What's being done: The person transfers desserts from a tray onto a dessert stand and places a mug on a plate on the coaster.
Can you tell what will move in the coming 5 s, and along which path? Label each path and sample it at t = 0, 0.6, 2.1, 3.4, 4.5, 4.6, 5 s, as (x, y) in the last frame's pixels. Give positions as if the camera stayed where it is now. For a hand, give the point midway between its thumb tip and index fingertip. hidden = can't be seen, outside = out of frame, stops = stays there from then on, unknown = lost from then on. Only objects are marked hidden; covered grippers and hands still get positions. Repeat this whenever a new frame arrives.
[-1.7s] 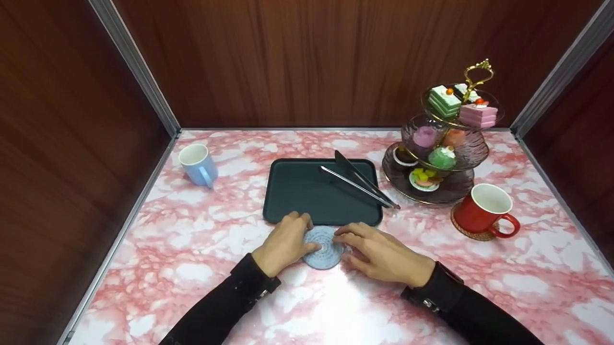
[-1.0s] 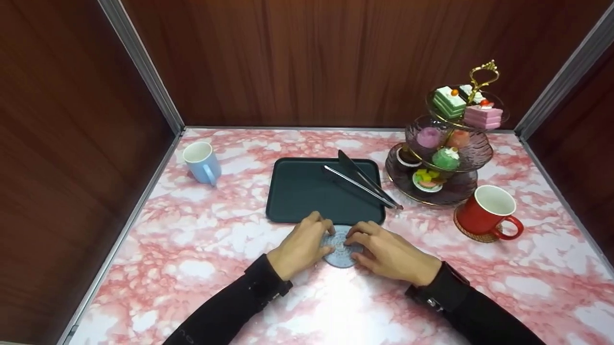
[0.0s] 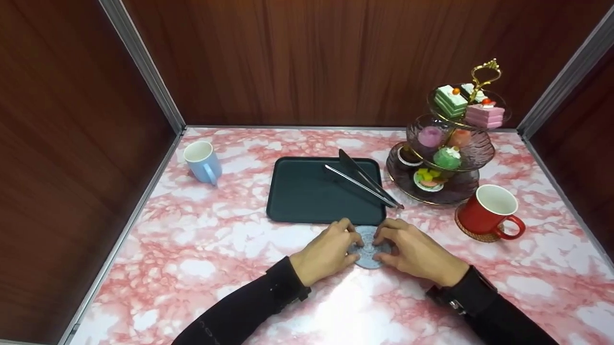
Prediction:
round light blue woven coaster: (368, 247) (387, 245) (418, 226) (417, 221) (414, 215) stops
left hand: (365, 248) (382, 249) (379, 232) (325, 199) (255, 161) (248, 159) (222, 156)
right hand: (380, 249) (393, 245) (422, 226) (424, 218) (413, 207) (411, 206) (400, 204)

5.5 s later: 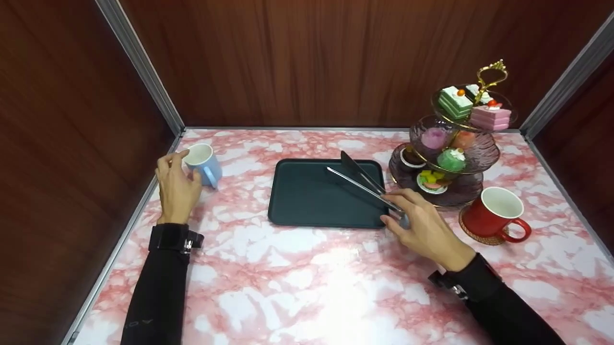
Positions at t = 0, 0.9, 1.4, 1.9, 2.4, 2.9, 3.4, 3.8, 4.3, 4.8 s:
light blue mug: (202, 164) (203, 163) (207, 168) (214, 172) (222, 173) (235, 168) (251, 168) (268, 173) (281, 178) (292, 183)
left hand: (197, 158) (202, 159) (210, 163) (218, 167) (227, 164) (240, 161) (257, 163) (272, 167) (287, 172) (297, 177)
right hand: (387, 205) (370, 207) (362, 208) (354, 207) (346, 208) (336, 207) (330, 201) (324, 198) (315, 196) (315, 200)

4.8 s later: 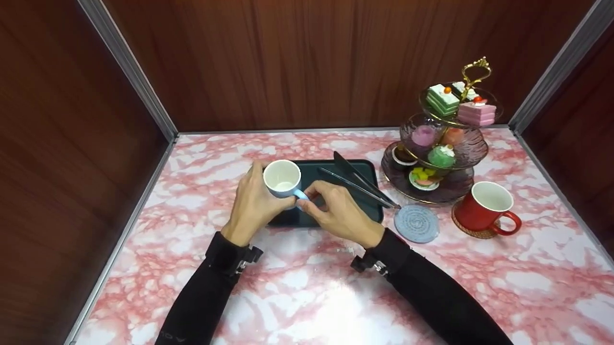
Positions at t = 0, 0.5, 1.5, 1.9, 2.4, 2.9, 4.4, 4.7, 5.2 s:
light blue mug: (284, 184) (291, 188) (302, 188) (310, 190) (328, 190) (349, 189) (410, 191) (418, 192) (425, 200)
left hand: (290, 178) (298, 183) (306, 185) (311, 186) (306, 185) (289, 183) (246, 189) (243, 190) (238, 191)
right hand: (308, 200) (312, 203) (324, 203) (334, 203) (353, 203) (374, 201) (437, 203) (447, 205) (454, 209)

